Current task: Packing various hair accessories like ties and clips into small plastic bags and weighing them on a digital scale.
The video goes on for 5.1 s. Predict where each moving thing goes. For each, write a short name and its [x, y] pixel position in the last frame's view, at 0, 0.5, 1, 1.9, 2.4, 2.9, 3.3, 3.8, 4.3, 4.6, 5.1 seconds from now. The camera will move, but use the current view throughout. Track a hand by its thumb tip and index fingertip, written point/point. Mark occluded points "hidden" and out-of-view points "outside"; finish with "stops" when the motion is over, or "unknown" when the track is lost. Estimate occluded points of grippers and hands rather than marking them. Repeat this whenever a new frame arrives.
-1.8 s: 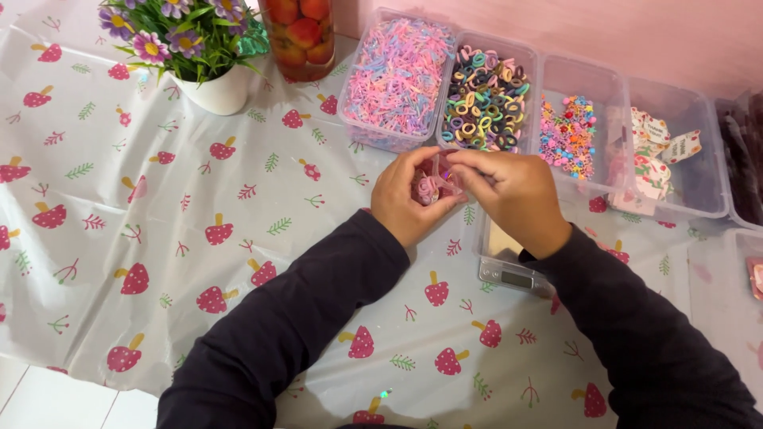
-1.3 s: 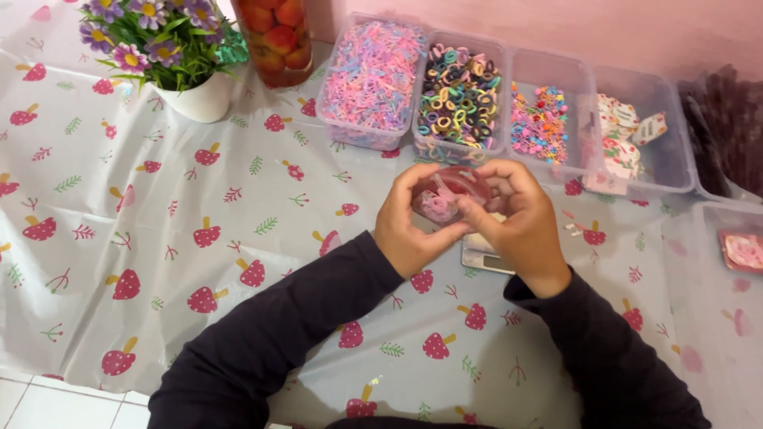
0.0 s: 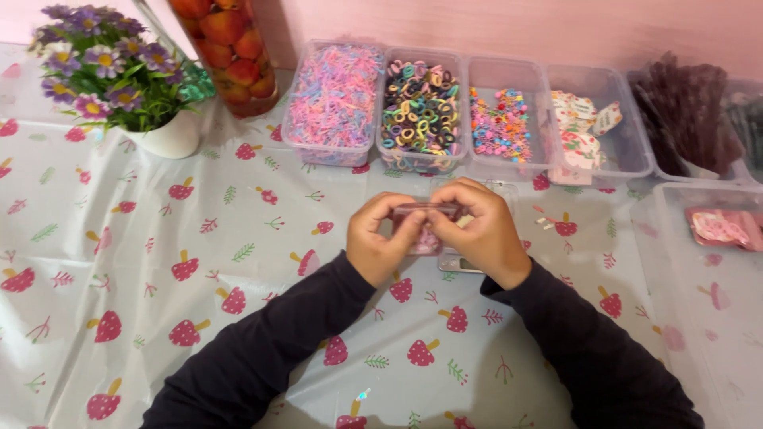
pink pouch of pink hair ties: [426, 229] [669, 134] outside outside outside outside outside stops
pink holographic zip pouch: hidden hidden hidden hidden hidden hidden hidden hidden outside [624, 37] [496, 171]
left hand: [420, 211]/[418, 208] [388, 199]/[391, 193] [378, 194]/[380, 188] [373, 189]/[375, 187] [376, 189]/[378, 187] [371, 190]/[374, 188] [373, 189]/[375, 187] [372, 190]/[372, 188] [380, 192]/[379, 191] [398, 194]/[398, 195] [511, 171]/[475, 199]
right hand: [430, 212]/[429, 209] [696, 102]/[757, 99] outside [740, 236]/outside [754, 235]/outside [733, 224]/outside [756, 152]/[748, 161] outside outside [671, 61]/[655, 72] [564, 177]/[558, 150]

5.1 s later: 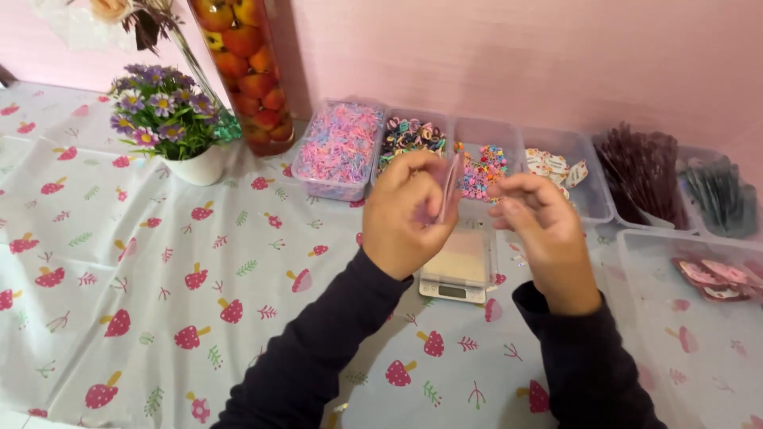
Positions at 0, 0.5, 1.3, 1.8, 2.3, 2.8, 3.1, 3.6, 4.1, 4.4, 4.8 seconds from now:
pink holographic zip pouch: [446, 191] [473, 227] [456, 211] [488, 172] [499, 170] [449, 210] [430, 250] [412, 268] [407, 263] [412, 260] [412, 269]
floral thank-you card: hidden hidden hidden hidden [537, 149] [488, 188] [460, 233] [432, 254] [424, 256] [408, 266] [404, 277]
left hand: [458, 192]/[430, 212] [488, 265]/[487, 170] [466, 232]/[464, 185] [498, 193]/[491, 156] [507, 192]/[500, 153] [467, 232]/[448, 183] [453, 275]/[435, 217] [436, 288]/[413, 233] [434, 283]/[409, 230] [434, 283]/[412, 231] [431, 278]/[415, 233]
right hand: [508, 203]/[505, 183] [491, 216]/[504, 214] [482, 207]/[475, 200] [543, 155]/[553, 165] [540, 156]/[546, 156] [499, 184]/[509, 169] [471, 223]/[481, 207] [442, 253]/[457, 248] [440, 254]/[444, 237] [429, 259]/[420, 252] [412, 276]/[404, 263]

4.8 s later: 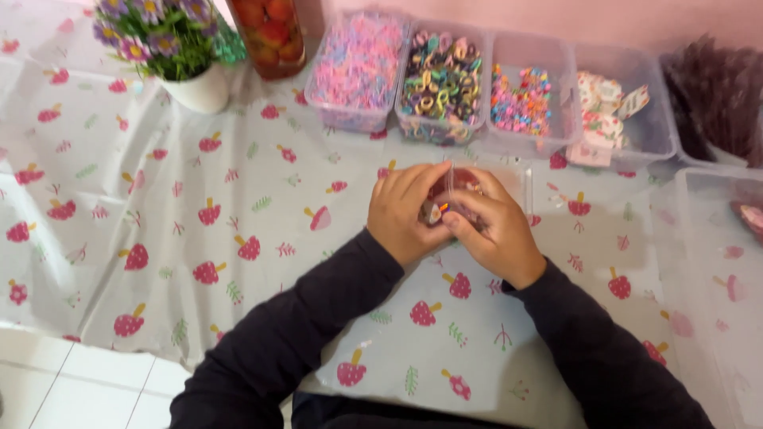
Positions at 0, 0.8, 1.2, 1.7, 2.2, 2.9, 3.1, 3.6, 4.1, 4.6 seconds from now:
pink holographic zip pouch: [444, 205] [408, 140] [404, 136] [404, 137] [416, 145] [411, 150] [412, 142] [409, 140] [409, 142] [413, 152]
floral thank-you card: [433, 213] [399, 154] [396, 150] [394, 150] [405, 156] [405, 157] [399, 154] [397, 151] [398, 151] [407, 159]
pale yellow-green hair tie: hidden hidden hidden [446, 79] [431, 124] hidden hidden hidden hidden hidden
yellow hair tie: hidden hidden hidden hidden hidden hidden hidden [438, 106] [428, 125] hidden
left hand: [463, 215]/[449, 164] [429, 154]/[401, 125] [426, 149]/[398, 123] [426, 149]/[396, 122] [434, 163]/[412, 119] [433, 163]/[415, 119] [432, 158]/[407, 121] [428, 155]/[403, 119] [430, 153]/[407, 117] [435, 167]/[419, 125]
right hand: [445, 212]/[435, 198] [487, 103]/[482, 108] [463, 92]/[451, 94] [450, 81]/[439, 74] [437, 129]/[436, 119] [431, 148]/[417, 147] [467, 99]/[454, 104] [440, 107]/[437, 105] [434, 128]/[432, 117] [429, 147]/[414, 146]

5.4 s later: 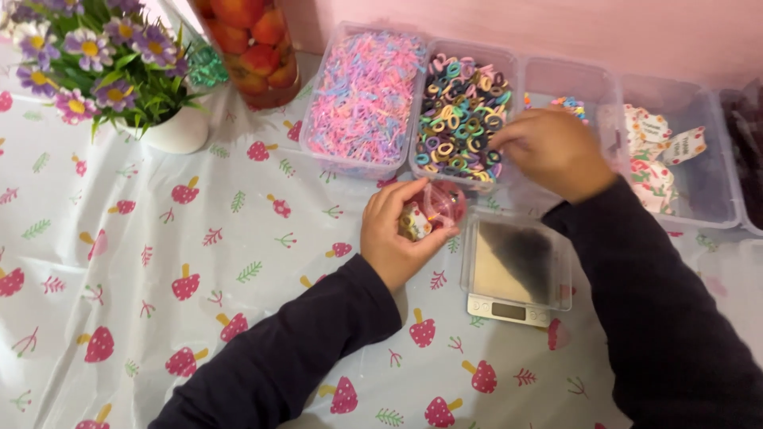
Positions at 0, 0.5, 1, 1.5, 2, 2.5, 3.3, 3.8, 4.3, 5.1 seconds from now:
yellow hair tie: hidden [487, 135] [488, 131] [443, 213] [421, 225] hidden hidden hidden hidden hidden
dark olive hair tie: hidden hidden hidden hidden hidden [455, 197] [488, 172] hidden hidden hidden
right hand: [504, 144]/[489, 145] [497, 131]/[497, 135] [491, 128]/[494, 120] [455, 209]/[449, 199] [451, 213]/[432, 205] [483, 199]/[468, 189] [490, 165]/[504, 154] [497, 165]/[503, 160] [506, 165]/[506, 169] [492, 124]/[503, 117]

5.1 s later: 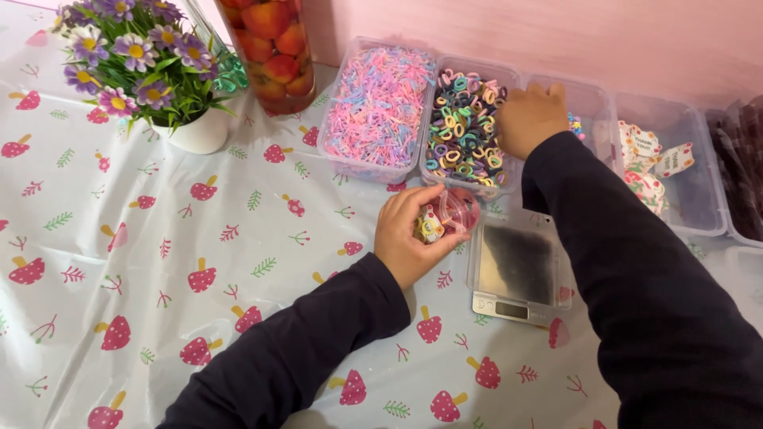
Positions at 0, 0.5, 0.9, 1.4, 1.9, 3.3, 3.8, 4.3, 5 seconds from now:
yellow hair tie: hidden [493, 145] [448, 223] [432, 227] [429, 226] hidden hidden hidden hidden
yellow hair tie: hidden hidden hidden hidden hidden hidden [445, 214] [432, 225] [430, 224]
right hand: [499, 136]/[509, 129] [495, 147]/[498, 133] [458, 218]/[452, 209] [462, 217]/[445, 212] [492, 224]/[472, 203] [465, 120]/[461, 116] [457, 209]/[449, 201] [456, 221]/[435, 225] [474, 134]/[455, 126]

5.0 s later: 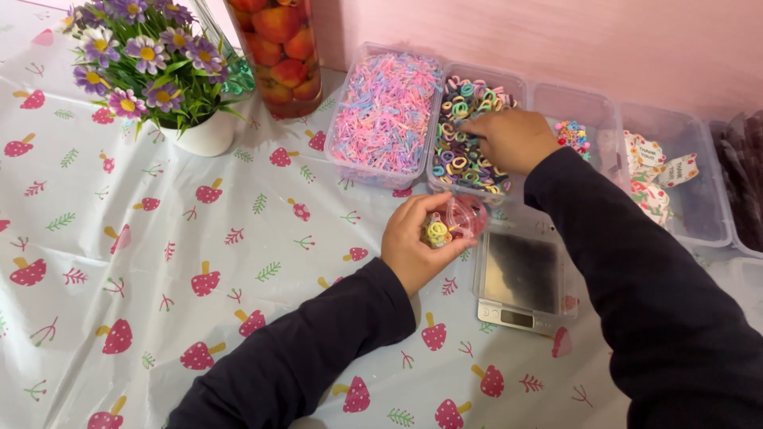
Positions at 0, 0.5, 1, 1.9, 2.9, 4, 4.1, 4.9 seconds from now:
yellow hair tie: hidden hidden [480, 139] [486, 151] [501, 153] [483, 182] [484, 177] [437, 226]
right hand: [481, 140]/[462, 132] [469, 142]/[465, 136] [482, 143]/[479, 129] [489, 155]/[487, 146] [506, 151]/[492, 153] [483, 184]/[477, 176] [484, 178]/[483, 173] [476, 227]/[446, 215]

